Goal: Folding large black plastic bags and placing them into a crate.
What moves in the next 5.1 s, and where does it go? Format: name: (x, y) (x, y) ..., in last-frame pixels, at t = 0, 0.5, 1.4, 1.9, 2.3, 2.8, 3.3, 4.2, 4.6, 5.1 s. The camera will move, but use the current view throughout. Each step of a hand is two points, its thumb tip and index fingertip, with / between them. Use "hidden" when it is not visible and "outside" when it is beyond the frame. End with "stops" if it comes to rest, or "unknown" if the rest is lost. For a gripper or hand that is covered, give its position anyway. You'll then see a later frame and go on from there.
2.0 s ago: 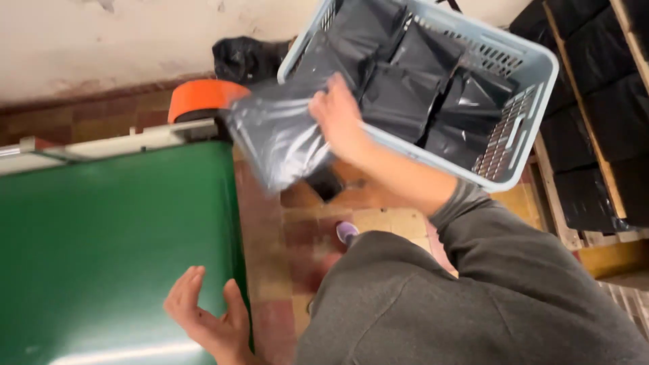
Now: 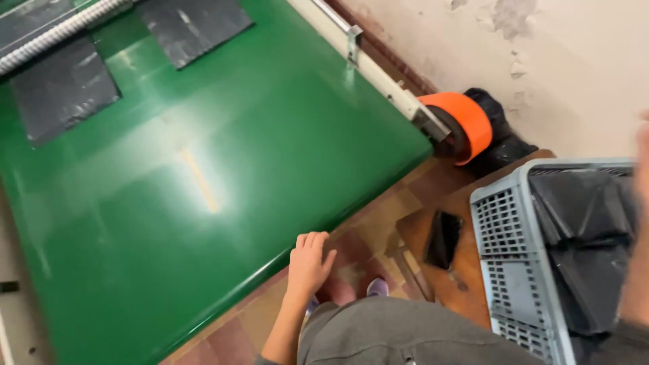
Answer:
black plastic bag: (195, 25) (195, 25) (259, 206) (269, 185) (259, 188) (261, 194) (269, 187) (294, 199) (288, 188) (286, 207)
black plastic bag: (65, 91) (65, 91) (65, 91) (65, 91) (65, 91) (65, 91) (65, 91) (65, 91) (65, 91) (29, 305)
left hand: (334, 255)/(326, 238) (299, 269)/(285, 241) (224, 252)/(224, 250) (196, 159)/(195, 159) (213, 194)/(229, 186) (190, 211)/(208, 200) (242, 231)/(237, 233) (268, 193)/(258, 196) (246, 209)/(238, 201) outside/(112, 339)

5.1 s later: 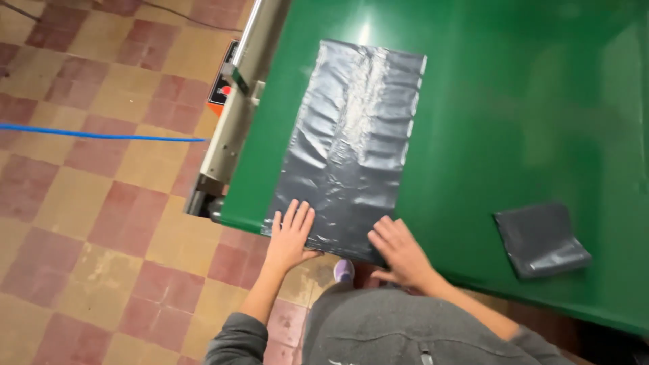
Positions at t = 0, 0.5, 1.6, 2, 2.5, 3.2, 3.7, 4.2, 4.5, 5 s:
black plastic bag: (540, 240) (540, 240) (540, 240) (540, 240) (540, 240) (540, 240) (552, 224) (550, 228) (576, 273) outside
black plastic bag: (350, 150) (361, 134) (344, 95) (337, 104) (348, 127) (374, 122) (549, 199) (573, 231) (595, 278) outside
left hand: (321, 257)/(314, 209) (290, 217)/(291, 209) (328, 63)/(336, 67) (258, 78)/(280, 80) (317, 163)/(316, 157) (359, 109)/(343, 101) (522, 178)/(508, 168) (546, 205)/(542, 183) (576, 247)/(591, 238) outside
right hand: (378, 272)/(376, 231) (401, 235)/(398, 230) (387, 62)/(389, 51) (377, 137)/(374, 131) (324, 173)/(318, 156) (382, 141)/(379, 142) (529, 219)/(571, 214) (558, 246)/(619, 244) (599, 280)/outside outside

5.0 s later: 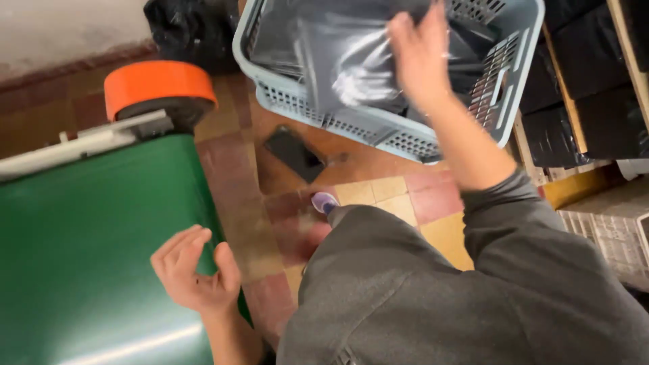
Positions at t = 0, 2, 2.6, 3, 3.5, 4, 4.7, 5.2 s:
black plastic bag: (350, 56) (377, 38) hidden hidden hidden hidden hidden hidden
black plastic bag: hidden (75, 312) (124, 307) (132, 294) (149, 281) (130, 295) (126, 316) (145, 289)
left hand: (223, 236)/(199, 240) (263, 258)/(224, 269) (239, 298)/(229, 295) (117, 347)/(129, 341) (115, 340)/(120, 340) (121, 326)/(122, 307) (182, 333)/(155, 351) (201, 298)/(198, 296)

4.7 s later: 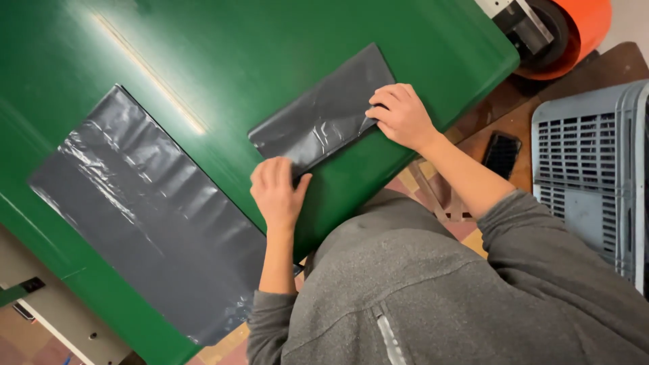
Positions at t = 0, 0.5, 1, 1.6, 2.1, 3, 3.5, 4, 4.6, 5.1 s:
black plastic bag: (324, 112) (369, 119) (384, 122) (383, 116) (393, 123) (301, 150) stops
black plastic bag: (152, 213) (152, 213) (152, 213) (152, 213) (195, 216) (164, 238) (166, 188) (166, 188) (162, 222) (165, 213)
left hand: (300, 171)/(273, 155) (353, 173)/(348, 168) (359, 114)/(340, 123) (345, 132)/(330, 132) (224, 304)/(211, 317) (148, 358)/(162, 352) (82, 212)/(64, 205) (98, 206)/(68, 200) (45, 285)/(92, 243) (159, 279)/(152, 280)
right hand: (378, 120)/(372, 115) (365, 174)/(355, 165) (409, 139)/(400, 132) (352, 153)/(340, 127) (358, 172)/(352, 152) (277, 260)/(268, 249) (163, 129)/(160, 125) (153, 120)/(143, 106) (207, 213)/(198, 216) (187, 258)/(165, 253)

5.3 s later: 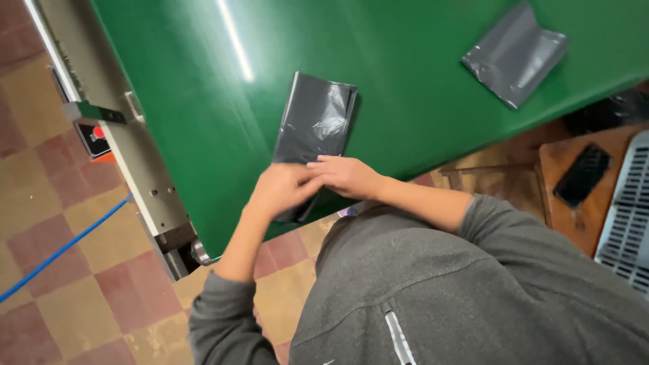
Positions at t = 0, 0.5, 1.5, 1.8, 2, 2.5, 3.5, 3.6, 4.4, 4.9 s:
black plastic bag: (514, 54) (514, 54) (554, 62) (576, 72) outside outside outside outside hidden hidden
black plastic bag: (314, 137) (325, 107) (530, 60) (541, 72) (581, 96) outside outside outside hidden hidden
black plastic bag: hidden hidden hidden hidden hidden hidden (624, 283) (624, 283) (508, 94) (486, 77)
left hand: (312, 177)/(307, 180) (301, 105)/(287, 112) (505, 41)/(488, 39) (507, 53)/(493, 38) (562, 72)/(569, 56) outside outside outside (479, 209)/(495, 185) (453, 179)/(474, 159)
right hand: (325, 181)/(311, 176) (347, 124)/(347, 124) (537, 74)/(560, 61) (543, 93)/(615, 43) (593, 96)/outside outside outside outside (546, 155)/(536, 152) (573, 127)/(576, 116)

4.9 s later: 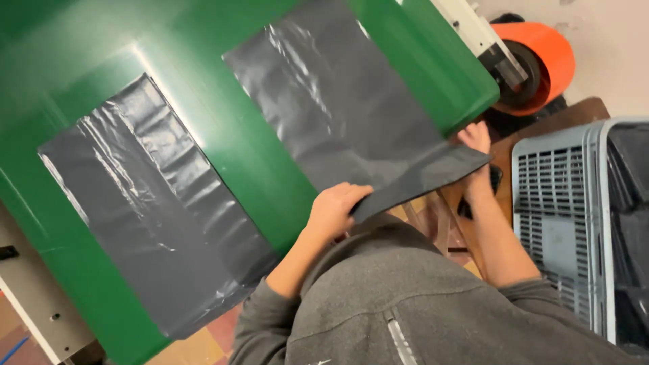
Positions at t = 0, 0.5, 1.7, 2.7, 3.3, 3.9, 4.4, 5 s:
black plastic bag: (345, 112) (317, 83) (336, 102) (389, 113) (393, 118) (363, 131) stops
black plastic bag: (157, 208) (157, 208) (157, 208) (157, 208) (157, 208) (202, 201) (206, 192) (184, 181)
left hand: (352, 208)/(366, 187) (254, 83)/(253, 89) (260, 131)/(268, 116) (355, 108)/(353, 123) (357, 125)/(340, 126) (201, 297)/(202, 307) (170, 303)/(177, 309) (79, 209)/(78, 203)
right hand: (457, 143)/(457, 133) (358, 24)/(359, 9) (396, 108)/(391, 103) (407, 138)/(402, 136) (360, 152)/(354, 120) (338, 209)/(333, 171) (270, 246)/(242, 248) (202, 144)/(206, 137)

